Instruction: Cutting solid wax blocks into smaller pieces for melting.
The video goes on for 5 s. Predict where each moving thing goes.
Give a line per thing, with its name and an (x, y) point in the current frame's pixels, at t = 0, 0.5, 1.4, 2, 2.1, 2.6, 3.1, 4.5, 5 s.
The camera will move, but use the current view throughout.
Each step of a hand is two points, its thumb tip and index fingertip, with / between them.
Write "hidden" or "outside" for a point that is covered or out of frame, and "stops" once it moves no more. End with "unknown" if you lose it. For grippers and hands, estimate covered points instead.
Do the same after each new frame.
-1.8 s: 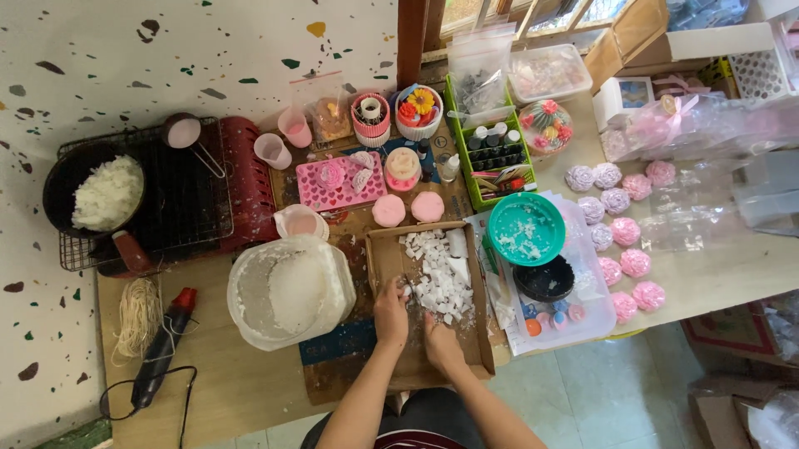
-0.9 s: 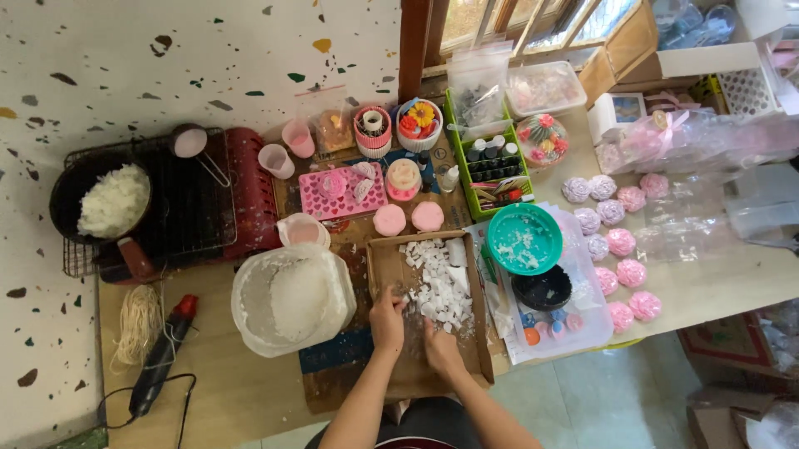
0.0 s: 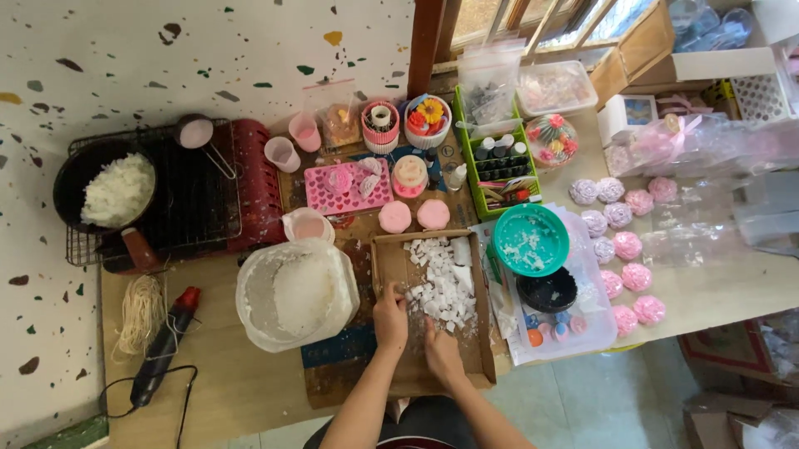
small kitchen knife: (423, 314) (441, 314) (424, 318) (436, 318) (436, 314) (431, 323) (423, 324) (458, 305) (474, 314)
white wax block: (462, 251) (462, 251) (462, 251) (462, 251) (462, 251) (462, 251) (462, 251) (414, 257) (429, 302)
pile of chopped white wax: (443, 284) (443, 284) (443, 284) (443, 284) (443, 284) (443, 284) (443, 284) (457, 274) (455, 279)
left hand: (405, 300)/(397, 285) (419, 302)/(421, 282) (411, 307)/(408, 287) (416, 307)/(411, 290) (417, 306)/(412, 291) (414, 317)/(411, 292) (397, 307)/(393, 292) (413, 265)/(403, 242) (419, 309)/(422, 299)
right hand: (430, 320)/(433, 347) (451, 322)/(446, 348) (428, 322)/(432, 345) (443, 323)/(446, 346) (442, 322)/(446, 344) (437, 333)/(439, 338) (430, 334)/(440, 356) (462, 329)/(464, 338) (484, 336)/(491, 347)

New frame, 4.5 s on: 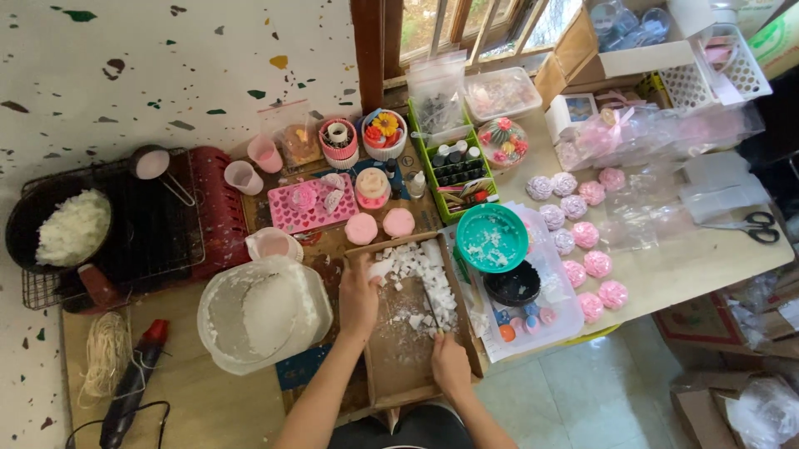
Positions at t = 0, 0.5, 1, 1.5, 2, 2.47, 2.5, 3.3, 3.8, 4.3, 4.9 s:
small kitchen knife: (432, 312) (448, 318) (438, 357) (442, 341) (430, 331) (429, 331) (428, 331) (407, 327) (403, 324) stops
white wax block: (380, 268) (401, 311) (385, 311) (378, 311) (379, 324) (387, 328) (386, 326) (385, 315) stops
left hand: (380, 276)/(369, 255) (392, 319)/(394, 309) (377, 324)/(383, 309) (376, 324)/(377, 308) (378, 340)/(381, 325) (383, 339)/(380, 314) (382, 337)/(379, 312) (383, 326)/(377, 303) stops
right hand: (437, 334)/(441, 343) (458, 339)/(468, 350) (447, 373)/(457, 377) (441, 355)/(451, 379) (435, 342)/(443, 353) (433, 335)/(443, 341) (433, 337)/(442, 343) (417, 336)/(418, 353) (413, 336)/(416, 351) (414, 338)/(415, 354) (413, 339)/(418, 360)

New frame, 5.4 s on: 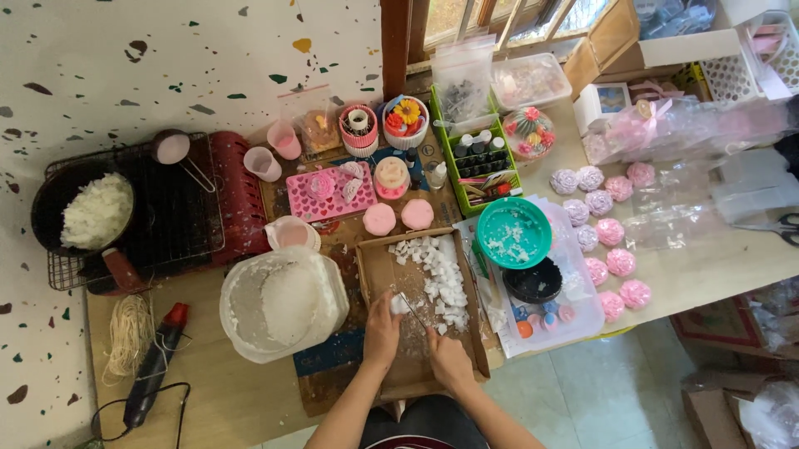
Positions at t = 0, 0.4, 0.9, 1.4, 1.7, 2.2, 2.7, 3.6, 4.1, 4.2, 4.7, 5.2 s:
small kitchen knife: (417, 316) (413, 313) (430, 313) (417, 317) (424, 319) (415, 314) (426, 321) (420, 331) (442, 313) (438, 315) (409, 312) (410, 313)
white wax block: (398, 304) (399, 303) (397, 296) (399, 299) (399, 295) (396, 295) (397, 291) (384, 282) (386, 295) (393, 297) stops
left hand: (399, 314)/(389, 290) (397, 314)/(394, 295) (403, 306)/(387, 289) (403, 306)/(385, 289) (400, 300)/(382, 287) (400, 297)/(379, 288) (397, 292)/(380, 281) (386, 286)/(363, 277) (391, 298)/(375, 284) (396, 301)/(386, 287) (396, 295)/(392, 293) (398, 296)/(394, 296)
right hand: (430, 330)/(436, 352) (424, 324)/(426, 339) (434, 323)/(439, 348) (423, 326)/(427, 345) (430, 326)/(430, 351) (421, 327)/(425, 351) (433, 327)/(432, 352) (425, 337)/(436, 359) (449, 321)/(453, 346) (444, 323)/(447, 349) (420, 325)/(422, 353) (415, 322)/(419, 346)

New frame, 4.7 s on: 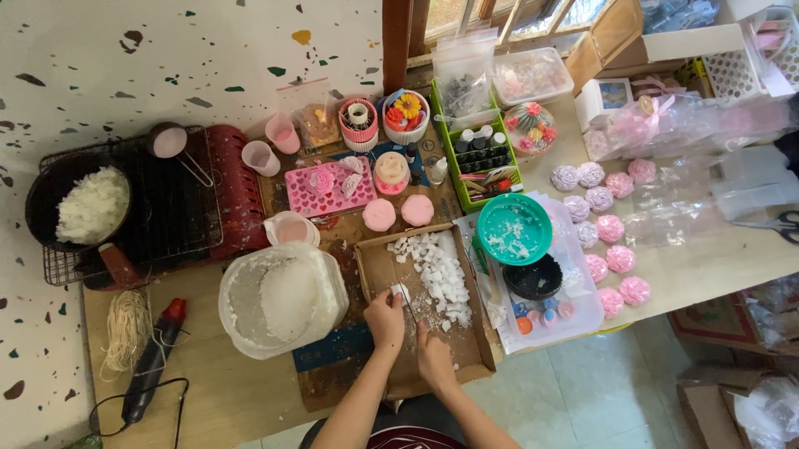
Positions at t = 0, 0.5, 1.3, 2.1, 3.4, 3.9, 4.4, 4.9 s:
small kitchen knife: (411, 311) (411, 311) (412, 302) (438, 322) (446, 330) (439, 311) stops
left hand: (398, 293)/(394, 291) (400, 294)/(396, 294) (402, 296)/(398, 299) (404, 297)/(401, 297) (416, 299)/(421, 277) (415, 296)/(417, 273) stops
right hand: (421, 323)/(423, 351) (417, 320)/(420, 344) (416, 309)/(421, 331) (443, 331)/(450, 351) (452, 336)/(454, 354) (443, 318)/(447, 340) (442, 316)/(443, 339) (440, 315)/(439, 340)

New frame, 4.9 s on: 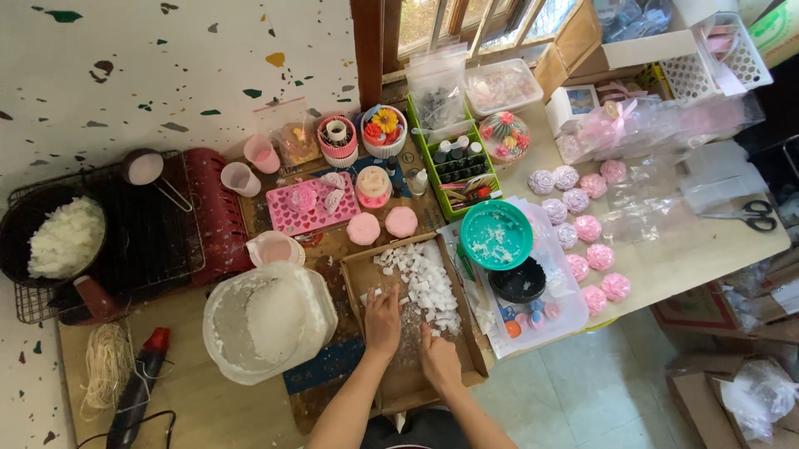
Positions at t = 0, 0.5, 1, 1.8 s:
left hand: (398, 303)/(396, 283) (393, 303)/(395, 280) (391, 301)/(391, 278) (382, 302)/(372, 274)
right hand: (425, 324)/(425, 349) (421, 324)/(423, 345) (426, 324)/(427, 347) (419, 339)/(429, 364)

